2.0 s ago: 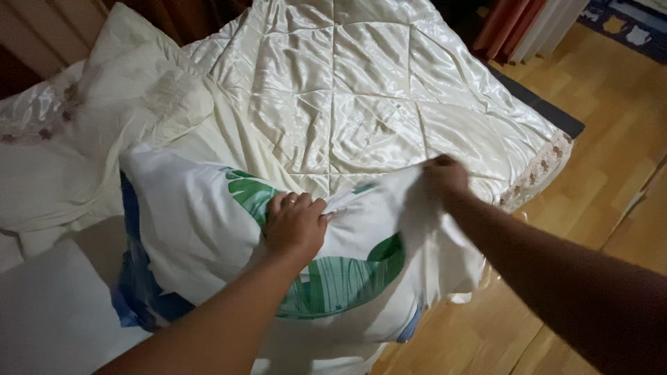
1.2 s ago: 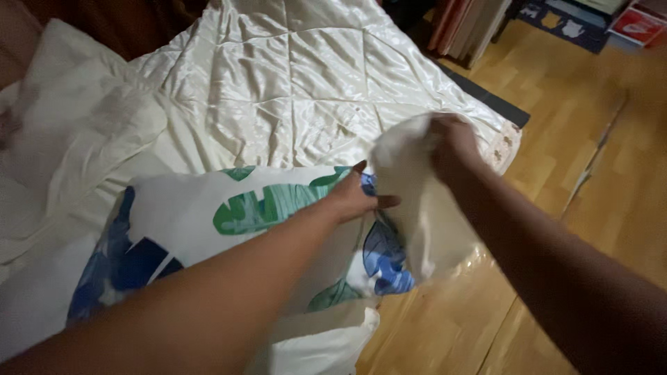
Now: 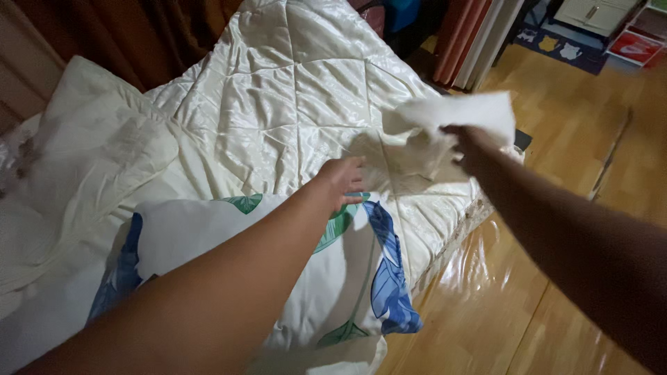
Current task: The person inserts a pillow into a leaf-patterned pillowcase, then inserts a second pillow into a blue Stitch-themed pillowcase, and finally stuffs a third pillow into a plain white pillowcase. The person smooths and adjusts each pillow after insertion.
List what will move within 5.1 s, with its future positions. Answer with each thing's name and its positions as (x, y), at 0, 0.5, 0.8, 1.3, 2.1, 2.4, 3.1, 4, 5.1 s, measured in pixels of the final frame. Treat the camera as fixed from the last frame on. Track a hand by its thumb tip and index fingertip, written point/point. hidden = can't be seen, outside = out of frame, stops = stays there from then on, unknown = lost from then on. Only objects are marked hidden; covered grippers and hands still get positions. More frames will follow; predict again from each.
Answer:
plain cream pillowcase: (450, 133) (423, 148) stops
leaf-patterned pillowcase: (271, 269) (271, 269) (215, 304) (187, 316) (179, 311) (157, 306) outside outside (334, 287)
left hand: (364, 159)/(363, 165) (316, 199)/(309, 196) (257, 264)/(233, 243) (155, 324)/(137, 328) (164, 288)/(160, 287) (128, 292)/(129, 291) (170, 230)/(162, 219) (370, 142)/(355, 104) outside
right hand: (440, 131)/(449, 133) (351, 212)/(360, 183) (302, 279)/(295, 240) (289, 310)/(269, 269) (266, 298)/(269, 269) (262, 302)/(264, 271) (177, 271)/(182, 234) (487, 98)/(467, 110) (529, 37)/outside

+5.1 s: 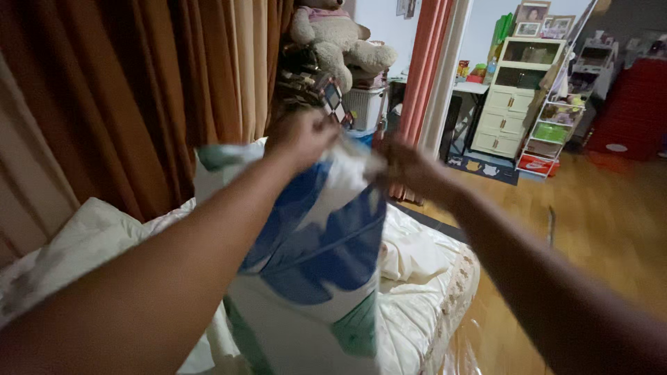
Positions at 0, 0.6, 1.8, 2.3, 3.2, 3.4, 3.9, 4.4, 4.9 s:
leaf-patterned pillowcase: (307, 266) (312, 295) (329, 307) (330, 316) (350, 323) (353, 323) (356, 334) (348, 329) (347, 330)
white pillow: (349, 156) (327, 207) (369, 266) (359, 260) (368, 245) (360, 245) (368, 251) (363, 246) (374, 251)
left hand: (336, 129)/(327, 129) (307, 148)/(302, 153) (283, 152)/(276, 153) (260, 168)/(257, 171) (277, 256)/(279, 252) (280, 231)/(287, 235) (288, 242)/(278, 249) (279, 223)/(265, 220) (330, 202)/(332, 179)
right hand: (368, 175)/(366, 157) (378, 298)/(381, 289) (334, 227)/(337, 204) (366, 235)/(364, 223) (398, 194)/(401, 185) (351, 197)/(368, 164) (334, 182)/(350, 165) (345, 179)/(357, 164) (404, 211)/(401, 187)

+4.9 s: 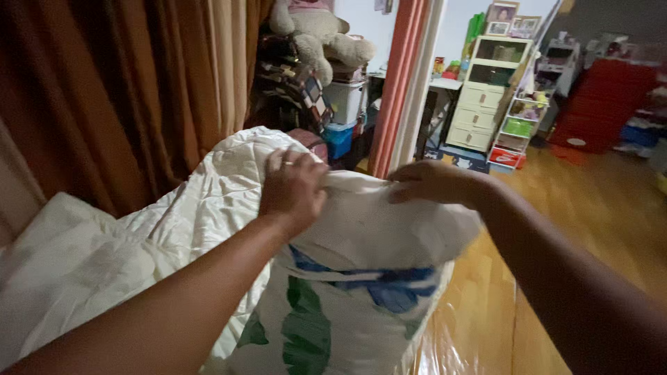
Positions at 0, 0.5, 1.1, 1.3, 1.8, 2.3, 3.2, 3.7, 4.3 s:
leaf-patterned pillowcase: (339, 318) (330, 308) (333, 278) (336, 248) (360, 221) (355, 224) (347, 240) (367, 222) (371, 229)
white pillow: (365, 240) (337, 224) (322, 197) (318, 163) (342, 159) (345, 158) (344, 160) (346, 170) (365, 168)
left hand: (321, 191)/(323, 168) (372, 203)/(371, 152) (360, 167)/(365, 144) (366, 131)/(366, 111) (366, 137)/(365, 117) (384, 143)/(371, 129) (370, 104)/(348, 92) (366, 110)/(350, 99) (308, 120)/(284, 127)
right hand: (394, 200)/(390, 177) (399, 209)/(405, 187) (395, 202)/(383, 212) (393, 159)/(378, 177) (384, 159)/(377, 164) (377, 176)/(374, 173) (395, 207)/(396, 209) (388, 178)/(384, 175) (418, 137)/(415, 132)

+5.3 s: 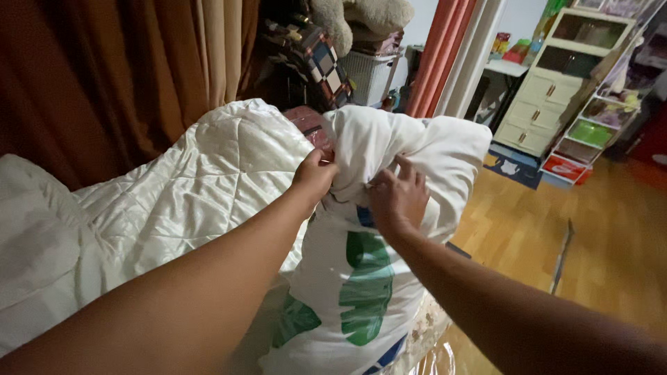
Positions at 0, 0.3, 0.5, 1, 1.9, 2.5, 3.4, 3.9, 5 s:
leaf-patterned pillowcase: (349, 292) (348, 299) (351, 297) (348, 324) (340, 346) (351, 355) (371, 363) (365, 368) (368, 372)
white pillow: (401, 177) (399, 173) (398, 179) (389, 198) (283, 258) (284, 245) (301, 251) (314, 270) (309, 251)
left hand: (339, 166)/(332, 156) (342, 225)/(343, 203) (347, 223)/(346, 202) (307, 277)/(305, 272) (285, 339)/(282, 338) (314, 287)/(323, 269) (326, 242)/(331, 244) (313, 235)/(320, 230) (378, 292)/(380, 288)
right hand: (369, 189)/(374, 186) (371, 190)/(377, 188) (372, 189)/(377, 186) (401, 167)/(405, 167) (351, 331)/(337, 298) (343, 285)/(331, 266) (376, 285)/(375, 273) (417, 327)/(414, 315) (398, 303)/(395, 293)

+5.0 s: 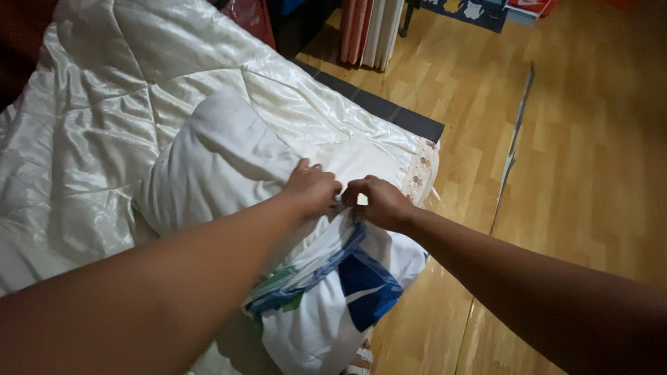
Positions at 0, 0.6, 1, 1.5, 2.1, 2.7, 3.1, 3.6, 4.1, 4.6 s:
leaf-patterned pillowcase: (333, 292) (322, 283) (349, 242) (329, 257) (361, 275) (345, 159) (305, 217) stops
white pillow: (235, 182) (241, 196) (254, 186) (228, 194) (224, 203) (192, 279) (190, 284) (228, 237) (289, 82) (378, 87)
left hand: (330, 205)/(332, 199) (269, 169)/(282, 170) (267, 130)/(267, 127) (342, 187)/(336, 131) (237, 106)/(222, 98) (204, 229)/(195, 203) (229, 251)/(219, 226) (159, 233)/(159, 242) (216, 107)/(228, 112) (318, 75)/(316, 76)
right hand: (353, 213)/(348, 204) (359, 238)/(374, 223) (399, 227)/(407, 213) (345, 228)/(344, 197) (396, 251)/(403, 249) (331, 137)/(333, 119) (205, 210)/(236, 198) (236, 162)/(245, 152) (363, 26)/(363, 10) (407, 41)/(410, 27)

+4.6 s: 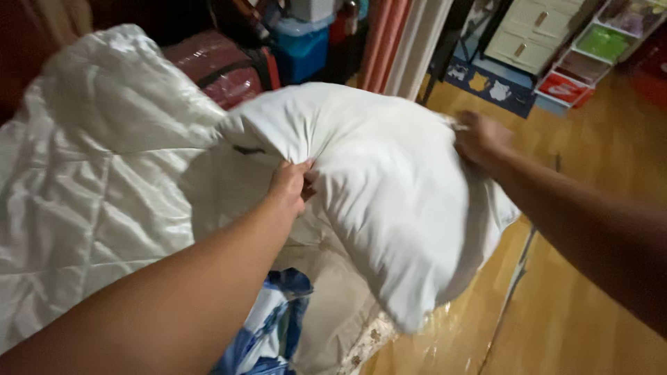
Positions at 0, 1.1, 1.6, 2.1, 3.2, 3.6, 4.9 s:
white pillow: (380, 187) (393, 133) (390, 137) (368, 153) (375, 199) stops
cream satin comforter: (109, 177) (239, 170) (222, 172) (137, 216) (118, 258) stops
left hand: (310, 162)/(310, 161) (330, 188)/(330, 178) (318, 217)/(310, 206) (275, 284)/(278, 283) outside/(202, 316) outside unknown
right hand: (423, 136)/(430, 119) (444, 131)/(442, 115) (438, 130)/(436, 115) (385, 169)/(376, 149) (304, 323)/(323, 281) outside/(281, 312) unknown

